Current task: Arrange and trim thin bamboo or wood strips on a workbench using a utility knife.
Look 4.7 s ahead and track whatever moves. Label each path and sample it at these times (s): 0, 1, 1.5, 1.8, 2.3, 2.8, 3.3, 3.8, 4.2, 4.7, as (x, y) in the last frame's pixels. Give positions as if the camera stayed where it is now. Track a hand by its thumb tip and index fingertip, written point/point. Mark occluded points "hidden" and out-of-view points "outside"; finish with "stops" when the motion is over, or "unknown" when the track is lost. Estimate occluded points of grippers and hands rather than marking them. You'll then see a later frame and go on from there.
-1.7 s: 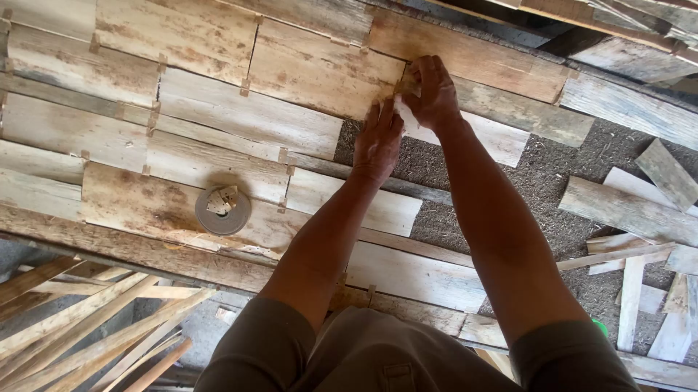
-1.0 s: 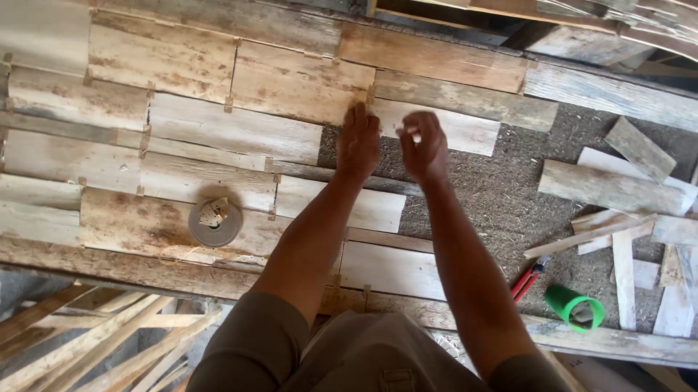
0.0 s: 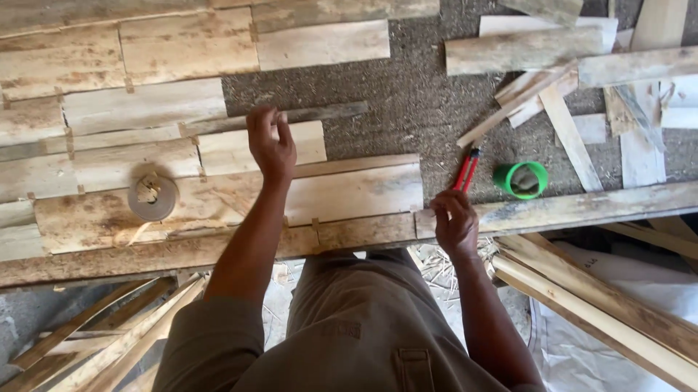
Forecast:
short piece of brown paper tape: hidden hidden hidden hidden (141, 203) (153, 223) (268, 224) (437, 221) (503, 211) (503, 184)
left hand: (283, 115)/(276, 111) (245, 283)/(252, 283) (226, 304)/(240, 302) (222, 313)/(235, 313) (211, 309)/(220, 305) (151, 260)/(151, 252) (255, 223)/(258, 221) (435, 219)/(431, 218) (502, 211)/(499, 208) (493, 182)/(468, 162)
right hand: (438, 204)/(437, 204) (317, 234)/(316, 235) (183, 221)/(156, 210) (150, 199)/(125, 193) (152, 206)/(145, 204) (161, 210)/(152, 211) (283, 230)/(276, 211) (445, 223)/(459, 208) (507, 209)/(527, 205) (511, 190)/(530, 186)

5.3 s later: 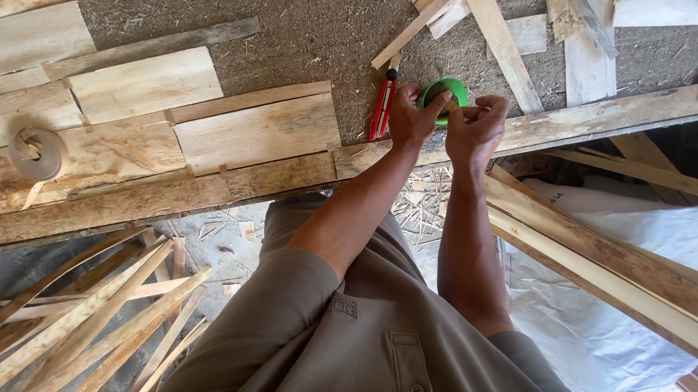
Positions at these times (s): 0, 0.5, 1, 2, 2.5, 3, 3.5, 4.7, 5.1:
short piece of brown paper tape: (450, 106) (452, 101) (447, 100) (443, 109) (366, 91) (215, 64) outside outside outside
left hand: (448, 94)/(417, 88) (445, 93)/(432, 73) (439, 94)/(427, 76) (434, 103)/(432, 81) (355, 92)/(338, 72) (198, 74)/(179, 59) (96, 32)/(69, 18) outside outside
right hand: (454, 104)/(479, 102) (465, 104)/(483, 92) (480, 103)/(491, 91) (459, 96)/(461, 98) (380, 88)/(383, 89) (223, 50)/(231, 56) outside outside outside

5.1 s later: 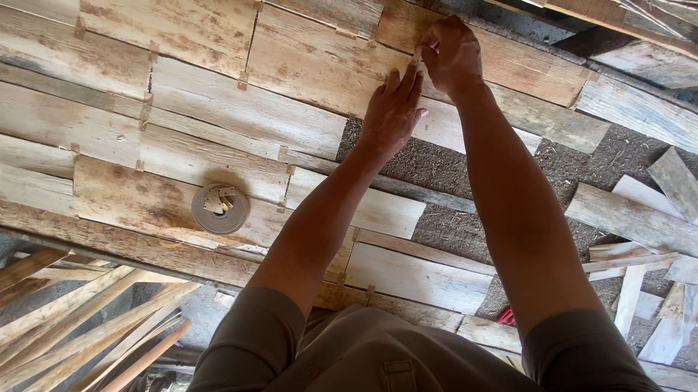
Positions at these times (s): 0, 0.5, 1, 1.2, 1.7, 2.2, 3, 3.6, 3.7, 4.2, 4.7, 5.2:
left hand: (428, 113)/(418, 70) (430, 116)/(417, 73) (429, 117)/(416, 70) (418, 103)/(414, 64) (399, 86)/(398, 35) (398, 88)/(400, 40) (395, 92)/(399, 42) (393, 91)/(399, 42) (392, 91)/(400, 41) (386, 87)/(399, 36) (282, 210)/(291, 207) (251, 277)/(258, 272)
right hand: (422, 51)/(424, 48) (419, 40)/(435, 43) (417, 51)/(436, 40) (417, 56)/(436, 39) (413, 62)/(440, 43) (426, 42)/(440, 46) (422, 46)/(438, 44) (418, 47)/(436, 40) (415, 50)/(438, 40) (428, 46)/(439, 44) (454, 41)/(447, 42) (398, 271)/(397, 272)

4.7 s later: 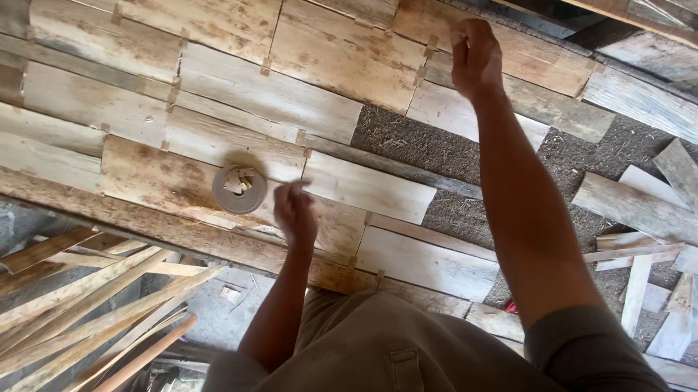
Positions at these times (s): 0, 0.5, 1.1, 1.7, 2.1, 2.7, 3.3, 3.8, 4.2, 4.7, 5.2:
wide grey-brown wood veneer strip: (638, 209) (638, 209) (638, 209) (638, 209) (638, 209) (638, 209) (638, 209) (638, 209) (638, 209) (638, 209) (601, 201)
left hand: (296, 187)/(304, 185) (260, 261)/(267, 259) (302, 268)/(314, 265) (315, 294)/(312, 293) (296, 290)/(293, 291) (311, 310)/(304, 297) (330, 305)/(312, 283) (331, 305)/(316, 284) (334, 303)/(320, 279) (343, 300)/(320, 273) (342, 299)/(318, 274)
right hand: (465, 32)/(457, 34) (405, 251)/(405, 251) (451, 318)/(455, 315) (432, 330)/(434, 323) (405, 312)/(409, 313) (390, 326)/(409, 316) (382, 322)/(417, 312) (387, 322)/(420, 311) (435, 332)/(463, 335) (589, 280)/(623, 278) (558, 198)/(590, 167)

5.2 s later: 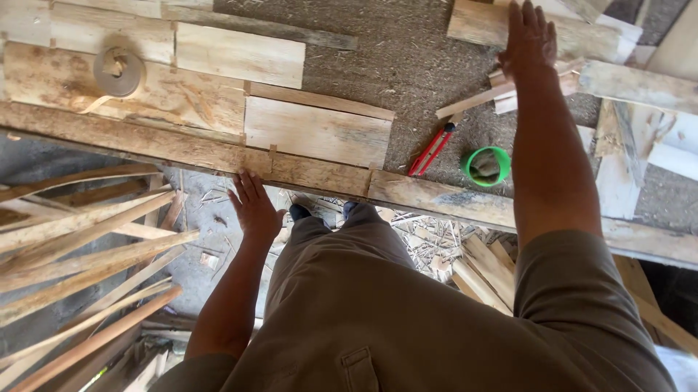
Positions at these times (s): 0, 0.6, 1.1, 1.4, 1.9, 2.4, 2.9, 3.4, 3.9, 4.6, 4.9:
wide grey-brown wood veneer strip: (534, 30) outside outside (387, 55) (264, 35) (287, 18) (289, 13) (291, 15) (291, 12) stops
left hand: (286, 210)/(249, 172) (287, 212)/(251, 171) (275, 213)/(253, 177) (256, 170)/(235, 148) (213, 48)/(210, 35) (226, 23)/(226, 16) (233, 20)/(233, 16) (231, 21)/(234, 19) (227, 17)/(232, 13) (231, 22)/(233, 21) (232, 23)/(235, 21)
right hand: (497, 55)/(515, 2) (525, 16)/outside outside (439, 41)/(408, 64) (359, 49)/(368, 58) (370, 52)/(383, 50) (379, 51)/(385, 46) (383, 53)/(388, 46) (392, 56)/(392, 48) (390, 54)/(389, 47) (385, 40)/(393, 39)

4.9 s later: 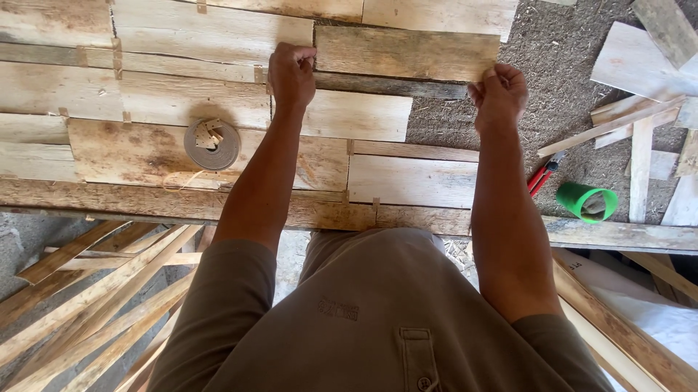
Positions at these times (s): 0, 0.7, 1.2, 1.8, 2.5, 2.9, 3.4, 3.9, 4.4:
wide grey-brown wood veneer strip: (406, 53) (463, 90) (402, 55) (414, 57) (399, 54) (389, 54) stops
left hand: (308, 56)/(313, 54) (441, 98)/(441, 70) (340, 70)/(338, 74) (308, 80)/(310, 78) (299, 93)/(306, 68) stops
right hand: (486, 70)/(494, 67) (490, 13)/outside (483, 77)/(506, 64) (493, 77)/(495, 73) (473, 73)/(477, 72) (481, 82)/(487, 76) (459, 91)/(472, 85) (458, 95)/(474, 79) (457, 94)/(471, 77)

